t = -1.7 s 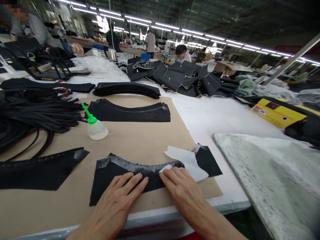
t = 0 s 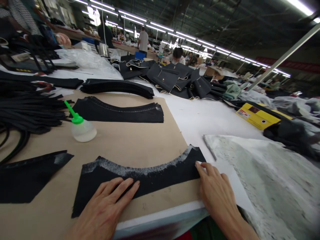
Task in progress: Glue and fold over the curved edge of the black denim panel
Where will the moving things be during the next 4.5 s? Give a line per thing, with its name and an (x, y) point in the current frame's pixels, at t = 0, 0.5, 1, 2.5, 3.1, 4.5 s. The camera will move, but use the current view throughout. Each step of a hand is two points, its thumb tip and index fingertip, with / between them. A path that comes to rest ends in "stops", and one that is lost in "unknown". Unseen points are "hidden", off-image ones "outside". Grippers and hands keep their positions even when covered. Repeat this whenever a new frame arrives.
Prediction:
black denim panel with glued curved edge: (149, 183) (150, 181) (145, 182) (142, 182) (144, 182) (158, 184)
white wiping cloth: (231, 187) (177, 187) (179, 181) (184, 184) (186, 176) hidden
left hand: (114, 199)/(140, 183) (122, 195)/(133, 184) (114, 197)/(131, 185) (116, 199)/(130, 186) (116, 200)/(130, 185) (158, 201)/(165, 181)
right hand: (203, 180)/(191, 164) (147, 188)/(136, 173) (156, 181)/(152, 175) (158, 176)/(154, 181) (164, 173)/(160, 177) unknown

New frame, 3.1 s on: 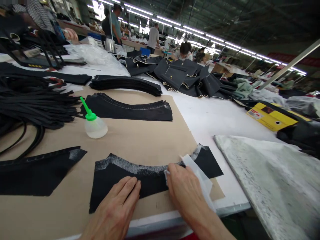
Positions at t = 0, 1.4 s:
black denim panel with glued curved edge: (155, 182) (172, 185)
left hand: (128, 199)/(141, 185) (172, 203)/(179, 183)

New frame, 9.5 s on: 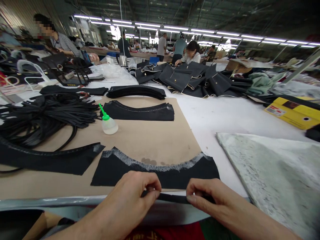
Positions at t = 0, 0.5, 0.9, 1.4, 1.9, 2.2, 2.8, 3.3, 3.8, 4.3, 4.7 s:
narrow black strip: (173, 198) (164, 173) (161, 172) (161, 171) (161, 171) (161, 171) (160, 172) (159, 170) (161, 169) (160, 169) (157, 171)
left hand: (154, 191)/(158, 201) (151, 170)/(152, 173) (150, 168)/(152, 171) (150, 168)/(152, 171) (150, 168)/(152, 171) (150, 169)/(151, 171) (149, 168)/(149, 164) (154, 176)/(170, 174) (156, 177)/(176, 169) (159, 178)/(175, 171) (172, 181)/(187, 173)
right hand: (188, 196)/(192, 208) (176, 171)/(178, 176) (174, 168)/(175, 174) (173, 167)/(175, 174) (173, 167)/(174, 173) (173, 167)/(174, 173) (172, 170)/(175, 167) (175, 168)/(182, 165) (194, 168)/(195, 168) (193, 166)/(193, 166) (192, 166)/(194, 166)

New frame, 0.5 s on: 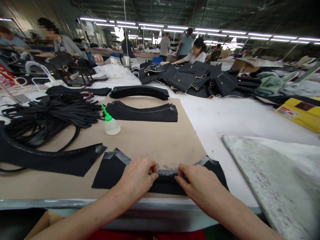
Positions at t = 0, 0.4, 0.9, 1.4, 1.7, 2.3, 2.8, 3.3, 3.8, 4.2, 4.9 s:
black denim panel with glued curved edge: (165, 184) (165, 184) (165, 184) (165, 184) (165, 184) (165, 184) (162, 181) (165, 181) (164, 180) (159, 180) (158, 180)
narrow black strip: (167, 178) (165, 176) (164, 175) (164, 175) (164, 176) (164, 176) (162, 174) (164, 173) (163, 173) (160, 175) (158, 173)
left hand: (154, 174)/(155, 177) (153, 172)/(154, 174) (153, 171)/(155, 175) (153, 171)/(155, 175) (153, 172)/(154, 175) (152, 172)/(152, 167) (157, 181)/(174, 179) (159, 181)/(181, 174) (162, 182)/(179, 175) (176, 186)/(192, 178) (177, 188)/(192, 179)
right hand: (181, 176)/(183, 182) (178, 172)/(180, 179) (177, 172)/(179, 179) (177, 171)/(178, 178) (177, 171)/(178, 178) (175, 175)/(179, 171) (179, 172)/(186, 170) (199, 173)/(201, 173) (198, 170)/(199, 171) stops

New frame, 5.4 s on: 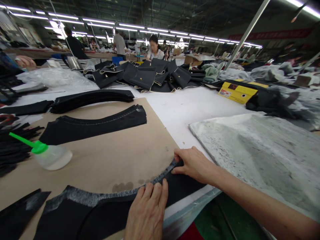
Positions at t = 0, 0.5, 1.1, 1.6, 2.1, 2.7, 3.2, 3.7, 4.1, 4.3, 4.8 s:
black denim panel with glued curved edge: (133, 205) (133, 205) (132, 206) (128, 207) (140, 206) (137, 204) (135, 204) (136, 204) (134, 205) (130, 207) (116, 212)
narrow black strip: (134, 196) (134, 196) (133, 197) (130, 198) (142, 193) (136, 194) (135, 193) (136, 193) (134, 194) (133, 195) (122, 197)
left hand: (153, 203)/(167, 181) (154, 199)/(166, 181) (158, 198)/(167, 181) (162, 199)/(166, 180) (143, 211)/(147, 201) (77, 218)/(85, 215) (81, 207)/(84, 206) (85, 201)/(86, 202) (86, 201)/(85, 200) (87, 200)/(85, 199) (67, 199)/(70, 195)
right hand: (173, 169)/(179, 162) (182, 158)/(179, 158) (182, 156)/(180, 153) (179, 157)/(180, 158) (174, 162)/(172, 159) (148, 206)/(125, 198) (147, 203)/(124, 199) (147, 204)/(125, 201) (141, 206)/(123, 203) (135, 206)/(115, 203) (112, 212)/(101, 202)

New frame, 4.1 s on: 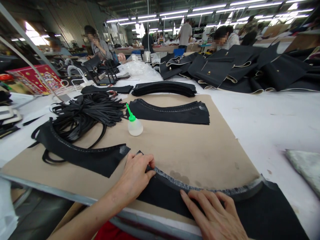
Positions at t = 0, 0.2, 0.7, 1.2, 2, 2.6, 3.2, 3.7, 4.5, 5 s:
black denim panel with glued curved edge: (196, 205) (196, 206) (180, 199) (180, 197) (177, 198) (173, 196) (172, 195) (171, 195) stops
narrow black strip: (196, 195) (196, 195) (183, 189) (182, 188) (180, 188) (177, 187) (176, 187) (174, 187) stops
left hand: (153, 171)/(153, 170) (153, 171)/(153, 170) (142, 162)/(144, 160) (141, 161)/(144, 157) (134, 170)/(147, 166) (137, 157)/(147, 152) (138, 158)/(142, 160) (138, 156)/(144, 162) (130, 168)/(141, 164) (131, 169)/(140, 162)
right hand: (200, 211)/(182, 194) (196, 207)/(178, 190) (172, 195)/(164, 180) (170, 193)/(163, 180) (174, 191)/(162, 180) (153, 171)/(149, 164) (150, 164)/(147, 165) (153, 169)/(143, 165) (152, 175)/(143, 161) (148, 168)/(138, 157)

